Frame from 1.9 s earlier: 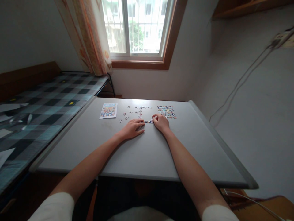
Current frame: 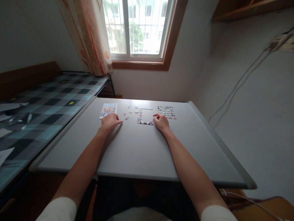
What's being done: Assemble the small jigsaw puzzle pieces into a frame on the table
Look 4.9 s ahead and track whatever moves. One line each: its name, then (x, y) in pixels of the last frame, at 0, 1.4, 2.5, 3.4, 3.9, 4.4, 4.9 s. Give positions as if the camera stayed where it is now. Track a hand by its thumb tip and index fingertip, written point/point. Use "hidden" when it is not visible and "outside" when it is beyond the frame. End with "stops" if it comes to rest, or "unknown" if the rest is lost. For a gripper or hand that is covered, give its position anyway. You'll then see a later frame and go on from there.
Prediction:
small jigsaw piece: (121, 122) (140, 122) (152, 118) (149, 122) stops
left hand: (122, 122)/(118, 122) (138, 124)/(139, 124) (143, 132)/(146, 127) stops
right hand: (155, 118)/(153, 117) (142, 123)/(140, 123) (153, 118)/(151, 118) (151, 122)/(148, 122) stops

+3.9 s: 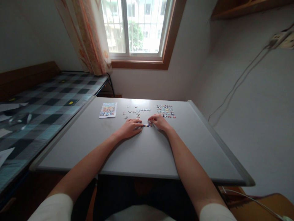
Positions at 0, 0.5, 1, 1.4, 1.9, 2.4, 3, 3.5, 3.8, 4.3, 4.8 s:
left hand: (142, 130)/(145, 126) (141, 129)/(145, 126) (142, 130)/(145, 126) (142, 130)/(145, 126) (142, 130)/(145, 126) (141, 130)/(145, 126) (142, 129)/(145, 127) (141, 128)/(144, 123) (141, 128)/(141, 121) stops

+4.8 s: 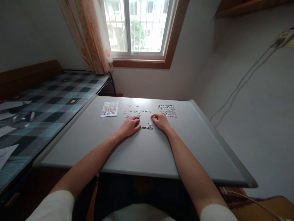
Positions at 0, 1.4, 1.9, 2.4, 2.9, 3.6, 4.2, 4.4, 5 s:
small jigsaw piece: (135, 112) (135, 112) (133, 117) (134, 118) (136, 117) (147, 117) (151, 121) stops
left hand: (141, 126)/(142, 122) (135, 119)/(136, 113) (134, 118)/(132, 117) (134, 118)/(133, 118) (135, 118)/(135, 118) (143, 125)/(143, 121) (148, 137)/(153, 128) stops
right hand: (153, 118)/(151, 118) (154, 118)/(151, 118) (153, 118)/(151, 118) (153, 118)/(151, 118) (153, 118)/(150, 117) (147, 116)/(146, 115) (152, 121)/(150, 121) stops

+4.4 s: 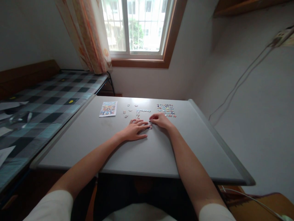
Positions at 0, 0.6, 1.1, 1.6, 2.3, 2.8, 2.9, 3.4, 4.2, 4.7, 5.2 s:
left hand: (147, 137)/(152, 127) (147, 136)/(152, 127) (147, 136)/(152, 127) (147, 136)/(152, 127) (146, 136)/(151, 126) (140, 123)/(141, 119) (138, 121)/(138, 118) (138, 122)/(138, 119) (137, 120)/(137, 117) (130, 115)/(127, 117) (123, 115)/(121, 116)

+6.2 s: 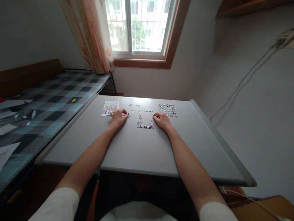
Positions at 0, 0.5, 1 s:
small jigsaw piece: (128, 114) (140, 119) (149, 116)
left hand: (127, 114)/(126, 114) (140, 119)/(140, 119) (143, 124)/(144, 121)
right hand: (154, 117)/(153, 117) (145, 117)/(144, 117) (151, 116)/(149, 116)

